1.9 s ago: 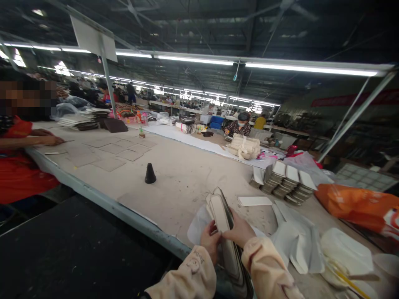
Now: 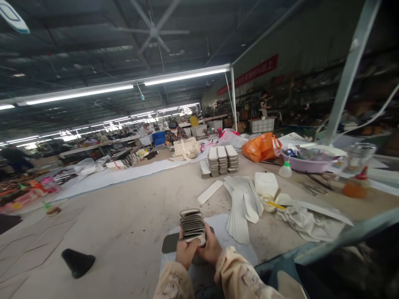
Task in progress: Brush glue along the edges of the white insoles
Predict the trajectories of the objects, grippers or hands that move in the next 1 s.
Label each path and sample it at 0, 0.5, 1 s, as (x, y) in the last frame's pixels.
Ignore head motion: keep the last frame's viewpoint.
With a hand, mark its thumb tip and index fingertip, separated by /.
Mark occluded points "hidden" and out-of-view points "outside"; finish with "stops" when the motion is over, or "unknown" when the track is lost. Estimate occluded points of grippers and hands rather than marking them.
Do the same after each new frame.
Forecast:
stack of white insoles: (193, 230) (187, 231) (189, 210)
left hand: (197, 237)/(197, 230) (195, 238)/(196, 242) (190, 217)/(189, 217)
right hand: (191, 249)/(196, 222) (192, 250)/(193, 233) (189, 234)/(194, 222)

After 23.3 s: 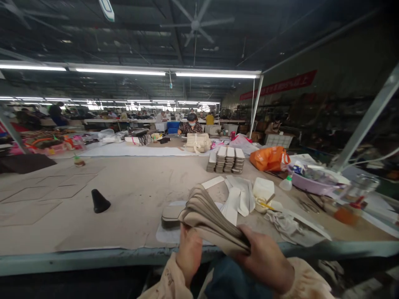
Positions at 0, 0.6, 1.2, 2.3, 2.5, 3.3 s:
stack of white insoles: (213, 224) (197, 224) (202, 229) (209, 227) (206, 229) (189, 201)
left hand: (194, 228)/(190, 210) (193, 245)/(179, 215) (194, 239)/(182, 210) unknown
right hand: (240, 252)/(234, 235) (220, 229)/(215, 222) (224, 230)/(219, 229) (228, 220)/(231, 214) (229, 219)/(226, 215) (205, 198)/(208, 192)

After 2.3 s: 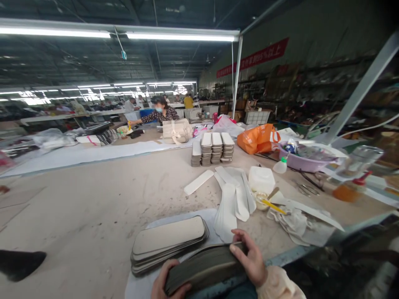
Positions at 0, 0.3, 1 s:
stack of white insoles: (204, 269) (200, 275) (166, 238)
right hand: (231, 250)/(232, 237) (231, 249)/(226, 239) (191, 228)/(196, 211)

